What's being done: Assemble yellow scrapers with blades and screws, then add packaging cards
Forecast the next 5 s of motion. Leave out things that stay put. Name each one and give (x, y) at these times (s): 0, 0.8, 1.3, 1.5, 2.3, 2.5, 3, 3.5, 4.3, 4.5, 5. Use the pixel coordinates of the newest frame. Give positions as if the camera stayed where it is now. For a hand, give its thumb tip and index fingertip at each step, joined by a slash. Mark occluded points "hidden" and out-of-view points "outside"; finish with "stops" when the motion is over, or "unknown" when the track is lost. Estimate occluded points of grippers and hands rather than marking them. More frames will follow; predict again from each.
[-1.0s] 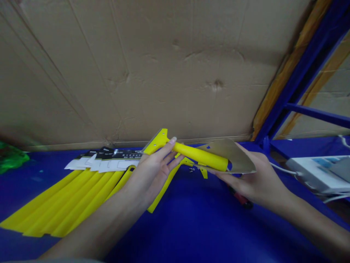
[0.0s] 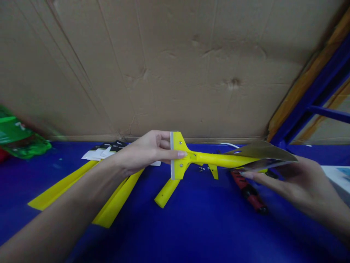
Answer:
yellow scraper: (211, 159) (215, 173) (220, 176) (218, 171) (116, 171) (117, 186) (123, 191) (136, 204) stops
black and white packaging card: (262, 157) (223, 183) (204, 148) (211, 125) (156, 146) (147, 155) (150, 158) (150, 154) stops
yellow scraper: (170, 188) (170, 188) (170, 188) (170, 188) (170, 188) (170, 188) (170, 188) (170, 188) (202, 173) (208, 179) (185, 166)
left hand: (190, 157)/(189, 151) (200, 160)/(198, 156) (190, 126)/(191, 133) (185, 116)/(204, 135) (151, 160)/(139, 162) (144, 171)/(128, 170) (154, 177)/(141, 170) (188, 169)/(181, 164) (203, 173)/(207, 160) (209, 178)/(215, 168) (196, 167)/(196, 159)
right hand: (243, 172)/(244, 164) (220, 186)/(220, 186) (201, 146)/(200, 144) (208, 121)/(205, 124) (165, 143)/(170, 146) (160, 152)/(161, 150) (170, 154)/(167, 149) (217, 161)/(214, 161) (250, 161)/(248, 157) (256, 165)/(257, 161) (231, 157)/(232, 154)

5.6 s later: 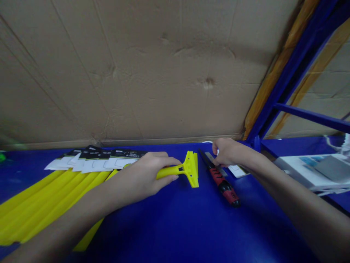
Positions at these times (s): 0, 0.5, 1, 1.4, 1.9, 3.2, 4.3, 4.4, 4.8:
yellow scraper: (164, 172) (164, 174) (160, 170) (158, 170) (159, 171) (155, 167) (150, 170) stops
metal scraper blade: (215, 164) (218, 164) (205, 159) (200, 159) (197, 158) (190, 159) (183, 166) stops
left hand: (178, 174)/(181, 163) (178, 176)/(183, 167) (173, 170)/(176, 161) (170, 171)/(172, 162) (171, 171)/(174, 162) (170, 169)/(171, 162) (162, 172)/(165, 167) (160, 171)/(163, 166) (158, 172)/(162, 166)
right hand: (220, 163)/(214, 161) (218, 163)/(214, 161) (206, 160)/(202, 152) (198, 166)/(202, 155) (197, 166)/(197, 157) (179, 163)/(193, 157) (191, 155)/(195, 157) (193, 163)/(194, 160) (197, 164)/(196, 159)

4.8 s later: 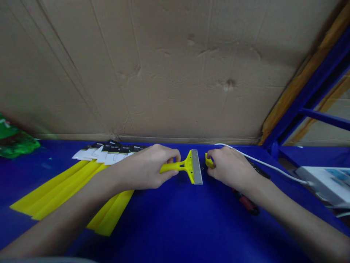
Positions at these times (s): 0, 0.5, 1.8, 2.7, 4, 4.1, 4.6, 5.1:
yellow scraper: (167, 167) (168, 170) (168, 169) (170, 164) (164, 166) (164, 166) (167, 175) (168, 172)
metal scraper blade: (197, 167) (197, 170) (196, 168) (203, 165) (192, 163) (192, 164) (198, 175) (204, 174)
yellow clamp plate: (209, 161) (209, 156) (215, 157) (196, 161) (187, 162) (187, 163) (192, 173) (197, 170)
small metal nut: hidden hidden hidden hidden (203, 169) (202, 169) (201, 161) (196, 158)
left hand: (175, 170)/(178, 165) (177, 174)/(180, 168) (176, 172)/(179, 168) (181, 167)/(183, 162) (173, 166)/(185, 165) (173, 168)/(185, 168) (176, 178)/(189, 173) (180, 175)/(195, 169)
right hand: (212, 166)/(209, 161) (213, 161)/(211, 164) (203, 155)/(217, 154) (189, 157)/(199, 150) (207, 164)/(205, 164) (207, 168)/(203, 168) (207, 165)/(206, 166) (203, 161)/(205, 165)

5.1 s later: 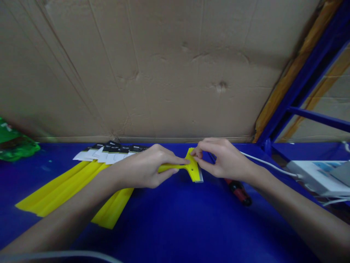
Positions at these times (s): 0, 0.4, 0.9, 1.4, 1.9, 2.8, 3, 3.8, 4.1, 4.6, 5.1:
yellow scraper: (166, 168) (165, 167) (165, 168) (165, 167) (163, 166) (161, 166) (161, 166) (161, 164) (160, 164) (169, 164) (173, 160)
metal scraper blade: (200, 169) (197, 166) (198, 166) (196, 165) (194, 163) (190, 163) (189, 164) (188, 154) (188, 161) (198, 159) (199, 159)
yellow clamp plate: (194, 166) (191, 164) (192, 165) (190, 164) (188, 162) (185, 164) (184, 163) (184, 161) (184, 160) (192, 159) (193, 159)
small metal nut: (192, 155) (191, 154) (189, 153) (188, 152) (186, 152) (182, 153) (182, 153) (182, 152) (181, 151) (190, 148) hidden
small metal nut: hidden hidden hidden hidden hidden (200, 162) (201, 166) (184, 165) (183, 166) (191, 165) hidden
left hand: (178, 171)/(191, 165) (177, 170)/(191, 165) (177, 170)/(192, 167) (176, 170)/(190, 168) (175, 168)/(188, 163) (170, 169)/(182, 164) (170, 169)/(182, 164) (171, 168)/(183, 164) (170, 167)/(182, 162) (176, 165)/(190, 161) (169, 166)/(194, 169)
right hand: (199, 158)/(200, 161) (205, 161)/(207, 163) (204, 162)/(205, 163) (203, 158)/(206, 158) (205, 154)/(207, 154) (203, 161)/(201, 162) (205, 165)/(203, 163) (189, 168)/(192, 175) (194, 165)/(197, 171) (188, 164)/(194, 161) (187, 164)/(194, 161)

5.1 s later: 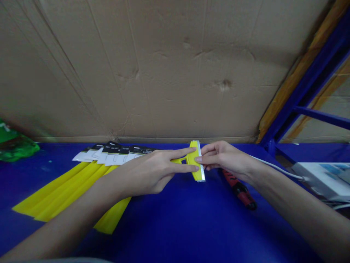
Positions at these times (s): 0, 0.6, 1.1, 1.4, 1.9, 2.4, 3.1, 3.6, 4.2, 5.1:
yellow scraper: (175, 161) (177, 168) (162, 196) (161, 198) (162, 201) (163, 202) (161, 204) (162, 205) (156, 195) (159, 200)
metal scraper blade: (201, 161) (208, 152) (180, 151) (179, 152) (182, 152) (188, 153) (184, 150) (188, 152) (171, 147) (178, 152)
small metal screw: hidden (194, 169) (194, 169) (194, 169) (193, 165) (193, 165) (194, 167) (197, 168) (178, 157) (182, 164)
left hand: (171, 168)/(197, 171) (190, 168)/(203, 162) (176, 166)/(170, 154) (174, 167)/(171, 156) (179, 169)/(174, 158) (182, 174)/(180, 162) (177, 173)/(179, 157) (179, 175)/(180, 158) (169, 166)/(164, 148) (173, 168)/(168, 153)
right hand: (189, 166)/(196, 163) (200, 152)/(204, 157) (204, 169)/(198, 168) (199, 170)/(195, 171) (197, 165)/(202, 168) (196, 165)/(201, 164) (195, 166)/(195, 169) (194, 169)/(199, 157) (198, 168)/(196, 165) (193, 164)/(193, 165)

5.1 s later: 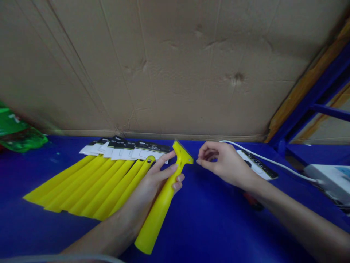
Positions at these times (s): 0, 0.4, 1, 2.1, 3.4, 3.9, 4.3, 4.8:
yellow scraper: (165, 196) (171, 203) (177, 206) (174, 198) (170, 197) (167, 198) (164, 195) (163, 192)
metal scraper blade: (185, 148) (194, 150) (206, 157) (194, 149) (186, 150) (184, 149) stops
small metal screw: (189, 160) (201, 169) (212, 177) (200, 162) (191, 162) (192, 160) (190, 158) (188, 158)
small metal screw: (197, 161) (193, 157) (202, 166) (190, 154) (183, 154) (179, 152) (177, 151) (175, 151)
red and black screwdriver: (250, 198) (250, 198) (250, 198) (252, 161) (240, 167) (241, 166) (239, 165) (239, 163)
left hand: (180, 164)/(174, 149) (190, 172)/(190, 159) (197, 181)/(198, 169) (192, 171)/(184, 155) (183, 168)/(179, 154) (181, 166)/(175, 152) (177, 164)/(171, 149) (174, 164)/(170, 149)
right hand: (199, 161)/(200, 162) (194, 158)/(200, 155) (200, 170)/(202, 151) (244, 161)/(235, 152) (239, 173)/(237, 167) (239, 175)/(233, 165) (241, 173)/(232, 167) (239, 171)/(232, 164)

